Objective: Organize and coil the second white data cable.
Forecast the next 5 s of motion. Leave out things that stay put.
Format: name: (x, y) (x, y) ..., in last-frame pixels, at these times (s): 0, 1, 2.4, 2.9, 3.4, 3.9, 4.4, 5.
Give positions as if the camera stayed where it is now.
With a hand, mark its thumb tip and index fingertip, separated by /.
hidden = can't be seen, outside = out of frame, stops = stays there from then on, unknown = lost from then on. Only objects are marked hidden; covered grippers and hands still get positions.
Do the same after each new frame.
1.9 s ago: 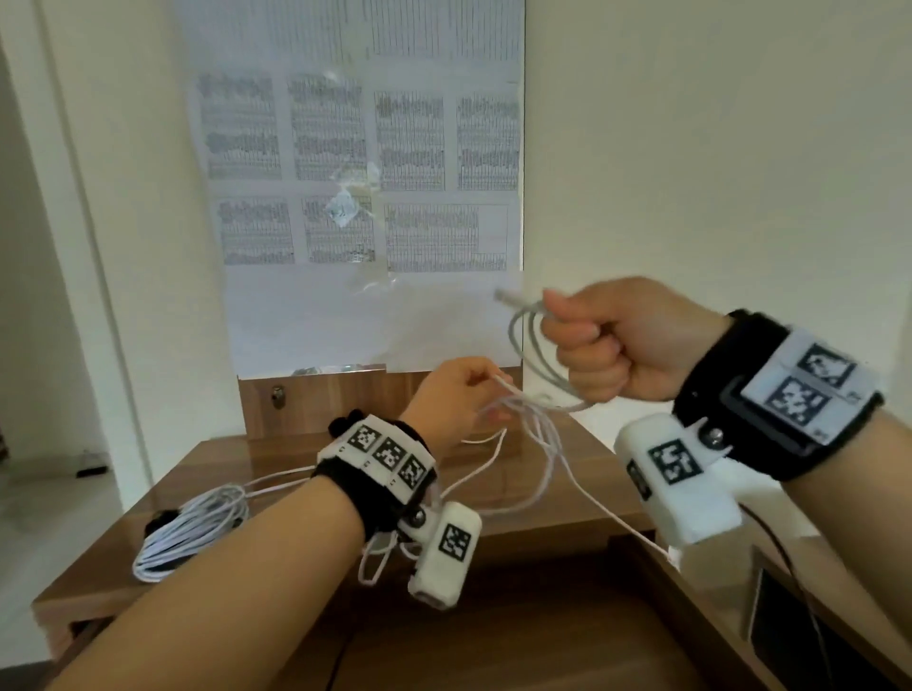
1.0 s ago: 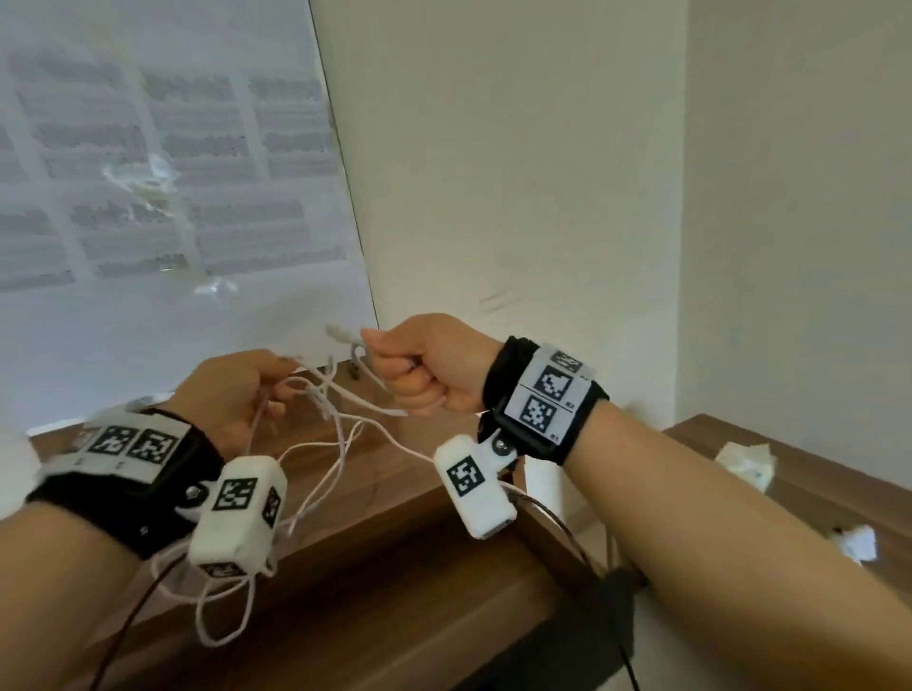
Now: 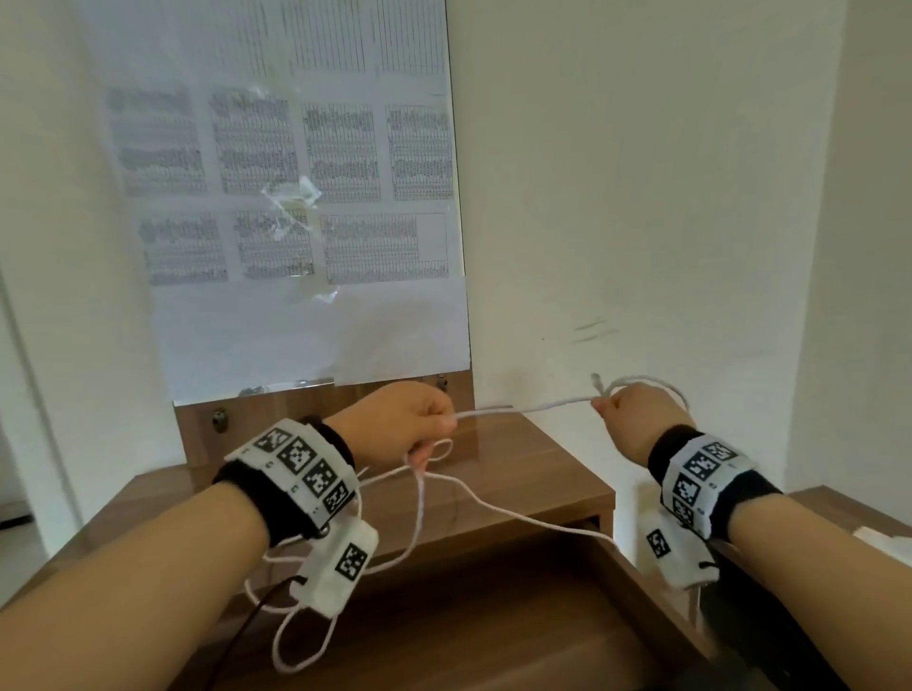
long white data cable: (492, 412) (527, 449) (508, 397) (488, 443) (470, 445) (436, 461) (435, 497) (451, 463)
left hand: (455, 416)/(435, 443) (488, 485)/(505, 474) (493, 392)/(493, 383) (408, 482)/(411, 503) (524, 521)/(449, 442) (256, 488)/(283, 470) (345, 522)/(306, 427) (329, 569)/(308, 612)
right hand: (602, 388)/(607, 424) (508, 393)/(499, 374) (538, 285)/(550, 328) (572, 277)/(587, 318) (506, 280)/(514, 322) (565, 317)/(585, 360) (487, 314)/(491, 352) (587, 253)/(594, 290)

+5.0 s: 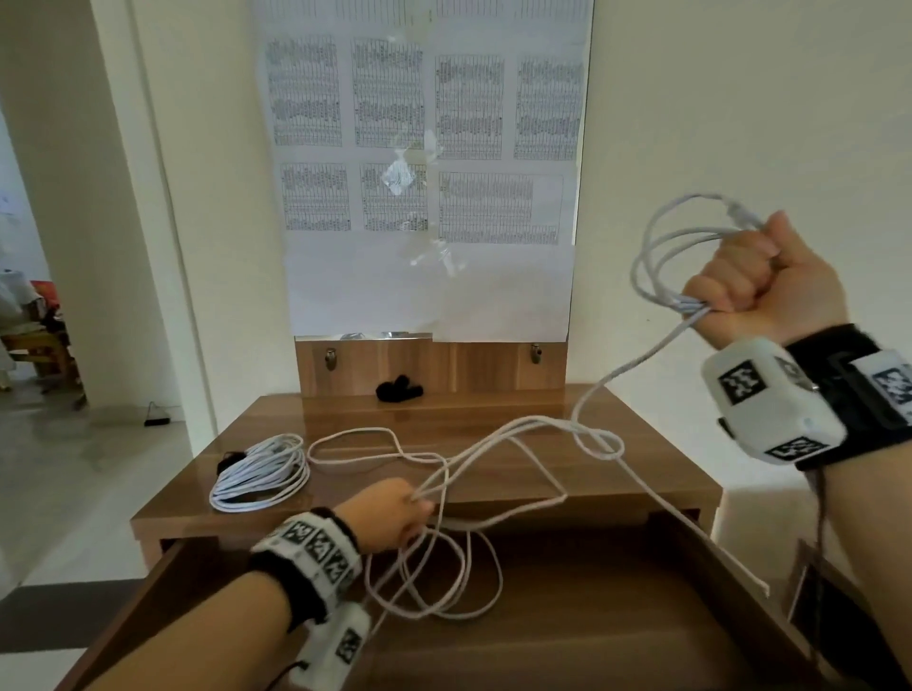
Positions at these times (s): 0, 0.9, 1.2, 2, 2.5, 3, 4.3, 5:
long white data cable: (570, 425) (548, 392) (528, 330) (573, 483) (567, 470) (557, 407) (586, 513) (600, 499)
left hand: (432, 504)/(414, 535) (516, 413)/(495, 426) (460, 332)/(457, 337) (329, 401)/(341, 402) (487, 459)/(504, 424) (475, 394)/(489, 417) (423, 435)/(386, 374) (364, 260)/(376, 270)
right hand: (763, 219)/(771, 259) (660, 264)/(668, 307) (647, 218)/(652, 270) (726, 384)/(736, 430) (647, 318)/(652, 358) (673, 328)/(681, 368) (706, 357)/(699, 387) (679, 396)/(687, 437)

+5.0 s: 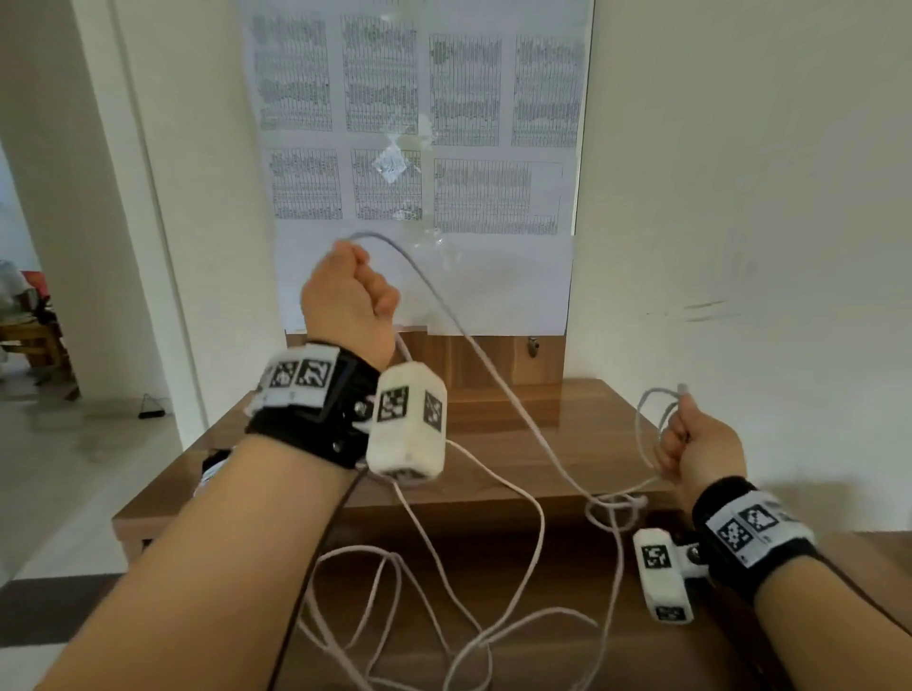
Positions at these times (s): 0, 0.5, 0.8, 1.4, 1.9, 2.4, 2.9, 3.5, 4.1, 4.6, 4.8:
long white data cable: (598, 502) (499, 476) (546, 455) (574, 413) (565, 437) (539, 417) (549, 405) (557, 403) (651, 385) (557, 435) (556, 436)
left hand: (351, 249)/(363, 260) (401, 160)/(424, 170) (382, 349)/(382, 351) (534, 426)/(529, 371) (473, 402)/(490, 415) (528, 389)/(544, 386) (504, 410)/(507, 403) (526, 406)/(560, 470) (504, 493)/(490, 534) (543, 340)/(515, 381) (522, 343)/(503, 387)
right hand: (681, 394)/(690, 436) (477, 480)/(492, 500) (563, 422)/(550, 442) (650, 295)/(646, 317) (679, 323)/(676, 355) (567, 387)/(577, 401) (556, 372)/(552, 404) (598, 307)/(599, 323) (641, 329)/(661, 233) (570, 466)/(512, 449) (555, 430)/(523, 459)

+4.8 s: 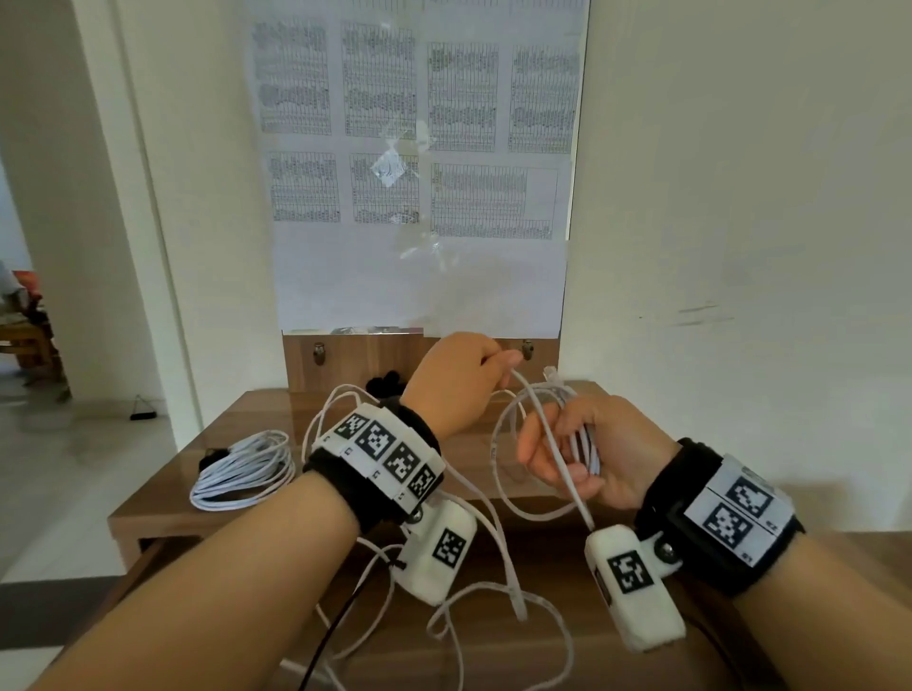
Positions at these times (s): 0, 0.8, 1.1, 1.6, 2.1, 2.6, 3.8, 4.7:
long white data cable: (549, 435) (553, 449) (547, 429) (600, 340) (551, 404) (568, 321) (567, 339) (519, 433)
left hand: (516, 345)/(498, 387) (521, 376)/(509, 401) (521, 352)/(492, 382) (533, 529)/(548, 530) (534, 349)/(521, 375) (487, 428)/(486, 420) (511, 421)/(507, 430) (491, 388)/(486, 381)
right hand: (548, 428)/(517, 457) (551, 386)/(525, 465) (522, 437)/(554, 478) (669, 223)/(653, 272) (518, 361)/(533, 422) (626, 225)/(625, 257) (613, 260)/(618, 300) (519, 389)/(554, 466)

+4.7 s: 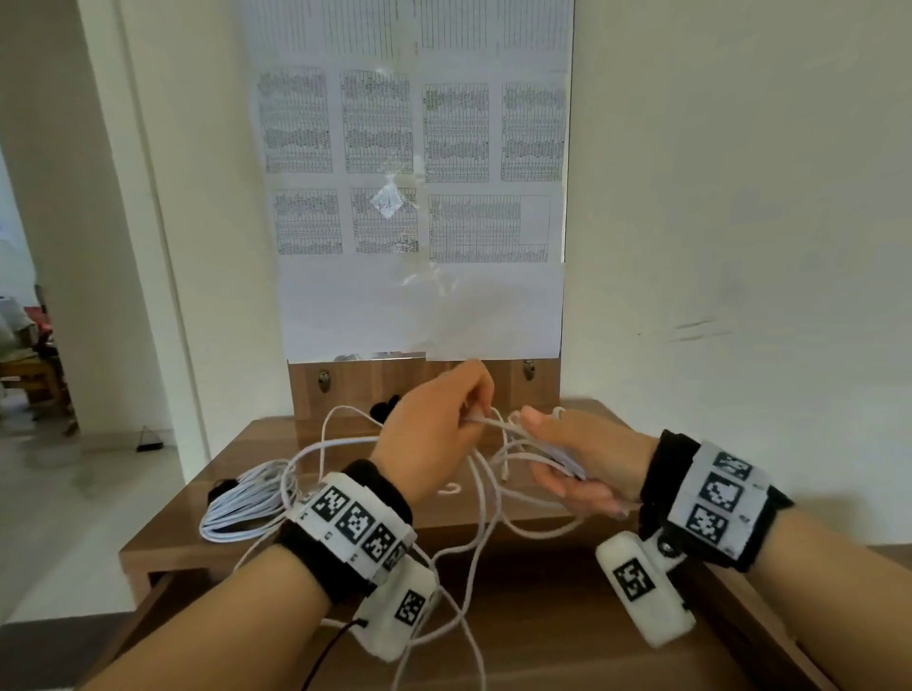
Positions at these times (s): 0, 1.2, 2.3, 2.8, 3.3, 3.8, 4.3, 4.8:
long white data cable: (520, 456) (587, 350) (534, 458) (526, 459) (568, 404) (583, 366) (535, 482) (625, 319)
left hand: (491, 412)/(486, 406) (486, 495)/(496, 518) (466, 422)/(467, 436) (460, 401)/(471, 384) (465, 438)/(482, 448) (504, 500)/(530, 503) (505, 432)/(499, 437) (509, 555)/(512, 538)
right hand: (517, 413)/(555, 488) (662, 252)/(669, 291) (530, 474)/(545, 492) (517, 456)/(567, 493) (635, 279)/(668, 362) (589, 296)/(580, 342) (543, 430)/(603, 467) (711, 215)/(699, 276)

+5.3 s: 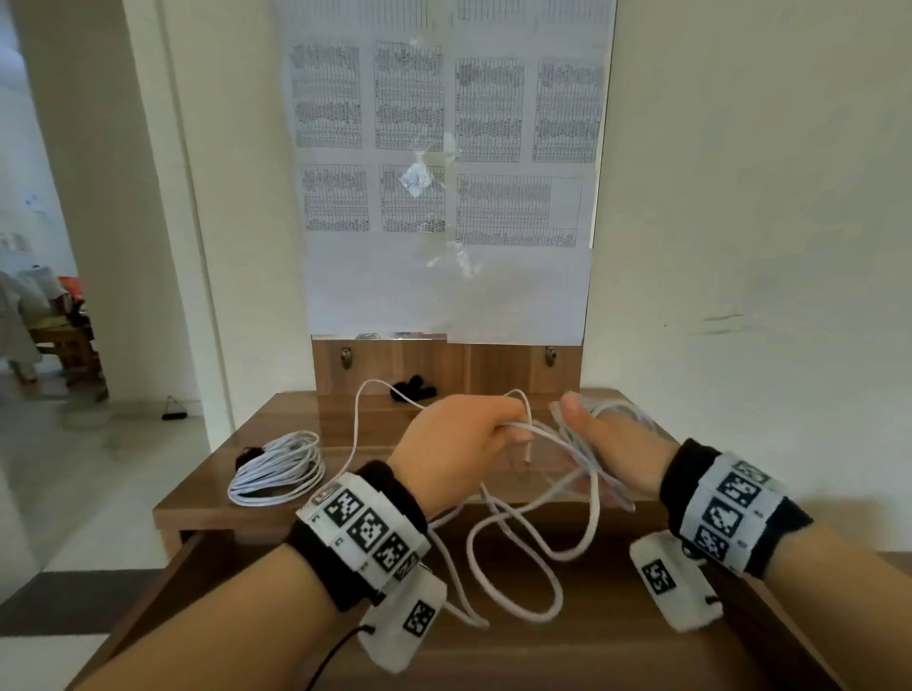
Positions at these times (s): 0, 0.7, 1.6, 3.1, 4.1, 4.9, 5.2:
long white data cable: (577, 456) (649, 363) (587, 415) (575, 423) (586, 429) (572, 471) (580, 462)
left hand: (534, 426)/(513, 446) (432, 489)/(401, 518) (530, 444)/(554, 456) (464, 371)/(470, 408) (369, 372)/(397, 390) (554, 489)/(549, 459) (507, 451)/(520, 451)
right hand: (555, 397)/(560, 466) (681, 305)/(713, 343) (560, 450)/(552, 450) (558, 442)/(579, 481) (607, 400)/(643, 440) (551, 488)/(556, 499) (577, 464)/(574, 482)

